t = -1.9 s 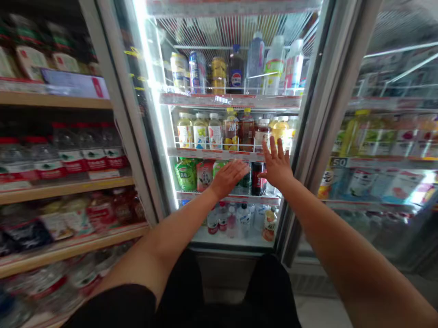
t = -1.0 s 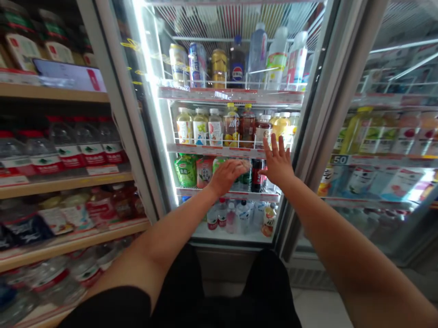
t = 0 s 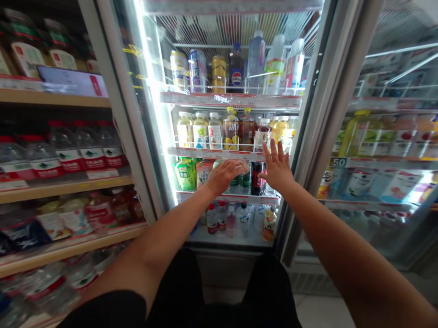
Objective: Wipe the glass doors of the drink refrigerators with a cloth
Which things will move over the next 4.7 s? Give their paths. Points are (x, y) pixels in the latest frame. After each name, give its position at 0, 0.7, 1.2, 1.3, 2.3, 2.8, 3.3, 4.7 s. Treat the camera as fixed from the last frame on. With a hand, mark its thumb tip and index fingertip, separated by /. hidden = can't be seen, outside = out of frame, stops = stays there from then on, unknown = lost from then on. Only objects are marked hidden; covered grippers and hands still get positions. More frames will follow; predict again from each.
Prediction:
small whitish cloth: (242, 168) (226, 174) (228, 174) (228, 169) (222, 170) (213, 158) (225, 150) (252, 159)
left hand: (237, 171)/(243, 167) (216, 177)/(216, 163) (201, 173)/(200, 160) (200, 173)/(200, 159) unknown
right hand: (260, 171)/(264, 143) (236, 176)/(225, 169) (231, 181)/(221, 176) (230, 176)/(222, 171) (224, 176)/(214, 169) (215, 166)/(204, 158) (227, 160)/(217, 150) (255, 166)/(246, 157)

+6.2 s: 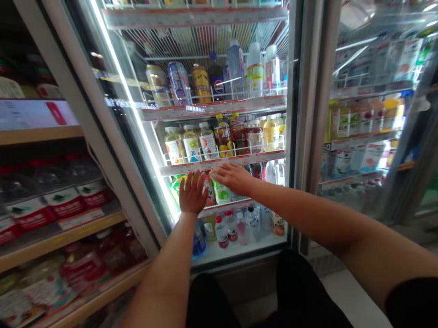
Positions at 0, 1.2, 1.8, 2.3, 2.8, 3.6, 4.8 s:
small whitish cloth: (215, 175) (246, 170) (259, 176) (246, 196) (226, 198) (214, 160) (259, 160)
right hand: (220, 178)/(209, 174) (251, 177)/(240, 170) (263, 181)/(252, 176) (251, 202)/(240, 198) (227, 206)/(218, 200) (216, 167)/(206, 160) (263, 166)/(252, 158)

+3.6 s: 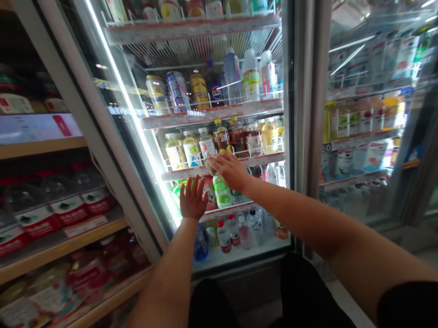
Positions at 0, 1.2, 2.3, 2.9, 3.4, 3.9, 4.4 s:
small whitish cloth: (213, 165) (258, 164) (234, 171) (211, 176) (217, 166) (241, 169) (266, 170)
right hand: (215, 172)/(205, 165) (262, 169)/(250, 162) (239, 174)/(227, 170) (214, 179)/(205, 175) (222, 172)/(211, 167) (247, 173)/(235, 167) (271, 175)/(260, 168)

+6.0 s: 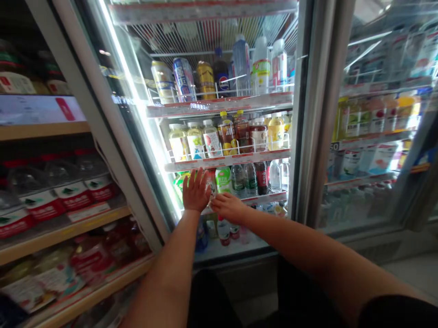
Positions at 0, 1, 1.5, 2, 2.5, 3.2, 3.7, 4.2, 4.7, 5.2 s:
small whitish cloth: (216, 202) (248, 190) (263, 177) (263, 157) (249, 156) (234, 176) (223, 175) (210, 164) (217, 146) (236, 152)
right hand: (216, 210)/(211, 207) (254, 198)/(242, 193) (268, 181)/(256, 175) (268, 160)/(257, 151) (254, 160)/(244, 151) (239, 181)/(227, 177) (225, 180)/(213, 174) (213, 169)/(203, 164) (222, 153)/(209, 144) (243, 156)/(229, 148)

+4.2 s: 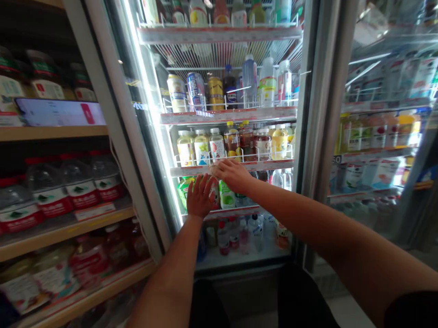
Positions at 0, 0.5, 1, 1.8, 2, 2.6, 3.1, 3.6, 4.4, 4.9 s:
small whitish cloth: (216, 170) (224, 154) (241, 160) (263, 152) (266, 158) (269, 178) (255, 175) (241, 173) (218, 185) (229, 193)
right hand: (219, 176)/(209, 170) (228, 161)/(217, 152) (248, 164)/(235, 156) (269, 161)/(258, 150) (272, 165)/(262, 153) (275, 182)/(264, 174) (260, 178)/(249, 171) (245, 178)/(234, 171) (221, 191)/(212, 185) (233, 199)/(223, 193)

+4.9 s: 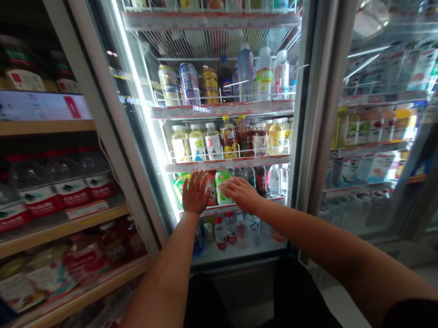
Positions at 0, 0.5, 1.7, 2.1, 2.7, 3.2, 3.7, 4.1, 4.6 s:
small whitish cloth: (225, 189) (248, 183) (259, 192) (244, 196) (226, 195) (215, 199) (217, 183) (216, 170) (205, 164)
right hand: (228, 195)/(218, 189) (255, 189)/(243, 183) (263, 198)/(254, 193) (249, 203)/(238, 196) (229, 203)/(220, 196) (216, 205)/(211, 201) (219, 190)/(212, 186) (218, 175)/(210, 169) (207, 169)/(201, 163)

